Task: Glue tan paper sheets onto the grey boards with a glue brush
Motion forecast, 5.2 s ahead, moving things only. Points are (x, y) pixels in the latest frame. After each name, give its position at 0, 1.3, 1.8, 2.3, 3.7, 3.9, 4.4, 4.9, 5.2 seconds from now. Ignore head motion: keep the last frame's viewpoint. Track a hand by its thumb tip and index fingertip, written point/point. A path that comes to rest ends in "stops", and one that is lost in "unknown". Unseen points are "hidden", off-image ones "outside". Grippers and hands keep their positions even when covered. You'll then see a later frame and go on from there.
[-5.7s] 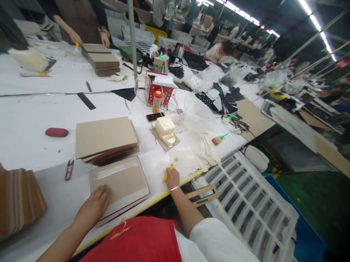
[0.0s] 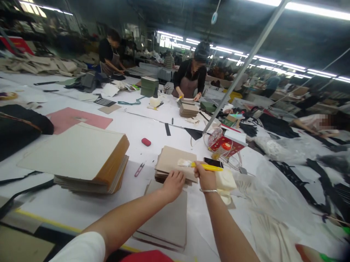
yellow glue brush: (203, 167) (221, 188) (198, 184) (208, 213) (190, 223) (189, 222) (186, 220) stops
tan paper sheet: (176, 160) (176, 160) (173, 167) (168, 175) (166, 206) stops
left hand: (182, 185)/(186, 175) (185, 178)/(185, 174) unknown
right hand: (197, 163)/(195, 164) (217, 183)/(213, 183) (197, 182)/(197, 179) (201, 205)/(205, 205) (186, 218)/(187, 218) stops

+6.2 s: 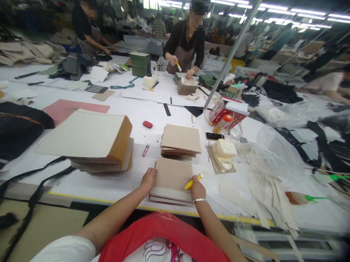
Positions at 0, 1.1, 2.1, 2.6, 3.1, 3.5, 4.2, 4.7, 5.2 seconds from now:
yellow glue brush: (192, 183) (178, 161) (223, 184) (231, 186) (221, 186) (198, 173) (193, 168) (193, 167) (205, 174)
narrow pale strip: hidden hidden hidden (247, 192) (189, 184) (176, 165) (175, 161) stops
left hand: (154, 177)/(158, 172) (164, 183)/(165, 174) (165, 183)/(166, 179) (170, 182)/(172, 172) (183, 189)/(180, 191) (165, 165)/(163, 168) (163, 161)/(160, 165) (163, 162)/(160, 166) (148, 169)/(147, 164)
right hand: (192, 183)/(193, 181) (174, 158)/(172, 160) (222, 182)/(224, 181) (231, 183)/(230, 181) (209, 180)/(215, 179) (193, 170)/(197, 169) (190, 166)/(191, 165) (190, 167)/(193, 164) (198, 170)/(203, 169)

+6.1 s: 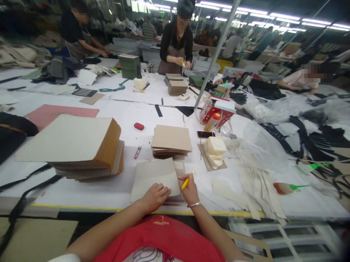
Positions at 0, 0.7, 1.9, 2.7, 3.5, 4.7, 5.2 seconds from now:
yellow glue brush: (186, 182) (181, 170) (193, 183) (212, 172) (190, 159) (189, 176) (188, 176)
tan paper sheet: (172, 138) (172, 138) (172, 138) (173, 137) (167, 133) (166, 176) (166, 175)
grey board: (155, 180) (164, 182) (164, 182) (164, 182) (164, 182) hidden hidden
left hand: (167, 197)/(171, 192) (172, 197)/(174, 193) (173, 199)/(177, 193) (177, 149)/(177, 144) (154, 142)/(151, 140) (148, 177)/(146, 182) (149, 177)/(147, 182)
right hand: (180, 181)/(184, 179) (180, 166)/(175, 166) (189, 180)/(187, 182) (208, 166)/(206, 162) (186, 153)/(188, 153) (184, 174)/(186, 174) (184, 175)/(186, 174)

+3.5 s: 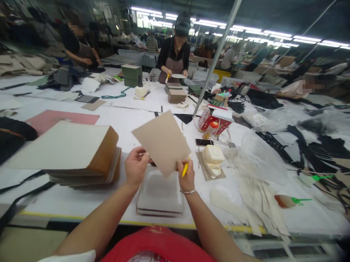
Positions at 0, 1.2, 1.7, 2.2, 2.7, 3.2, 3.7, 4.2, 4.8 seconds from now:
yellow glue brush: (185, 168) (185, 185) (184, 185) (182, 184) (186, 182) (175, 182) (164, 171) (216, 199) (208, 208)
tan paper sheet: (162, 142) (162, 185) (162, 183) (161, 183) (162, 184) stops
left hand: (148, 151)/(146, 148) (143, 185)/(141, 191) (144, 185)/(142, 191) (143, 184)/(141, 190) (144, 185)/(144, 182) (160, 187)/(161, 176) (160, 198)/(162, 188) stops
right hand: (181, 162)/(183, 162) (180, 183)/(182, 183) (181, 184)/(183, 183) (179, 183)/(181, 182) (181, 182)/(185, 180) (172, 180)/(175, 176) (159, 168)/(158, 169) (213, 196)/(213, 194) (208, 207)/(208, 202)

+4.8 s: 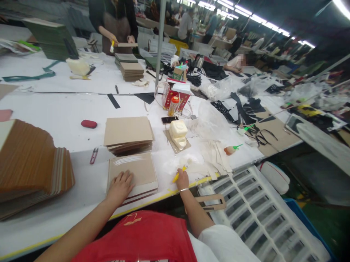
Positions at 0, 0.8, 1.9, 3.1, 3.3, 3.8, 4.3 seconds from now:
yellow glue brush: (179, 175) (167, 164) (150, 154) (150, 154) (150, 153) (145, 161) (143, 166)
narrow pale strip: (185, 163) (156, 173) (132, 158) (136, 158) stops
left hand: (132, 184)/(133, 175) (153, 183)/(153, 178) (112, 160)/(110, 167) (123, 164)/(129, 159) (130, 165)/(134, 157) (130, 174)/(127, 162) outside
right hand: (179, 174)/(178, 170) (159, 166)/(163, 161) (145, 154)/(148, 152) (149, 157)/(148, 152) (150, 156)/(149, 150) (146, 164)/(143, 156) (136, 165)/(139, 159)

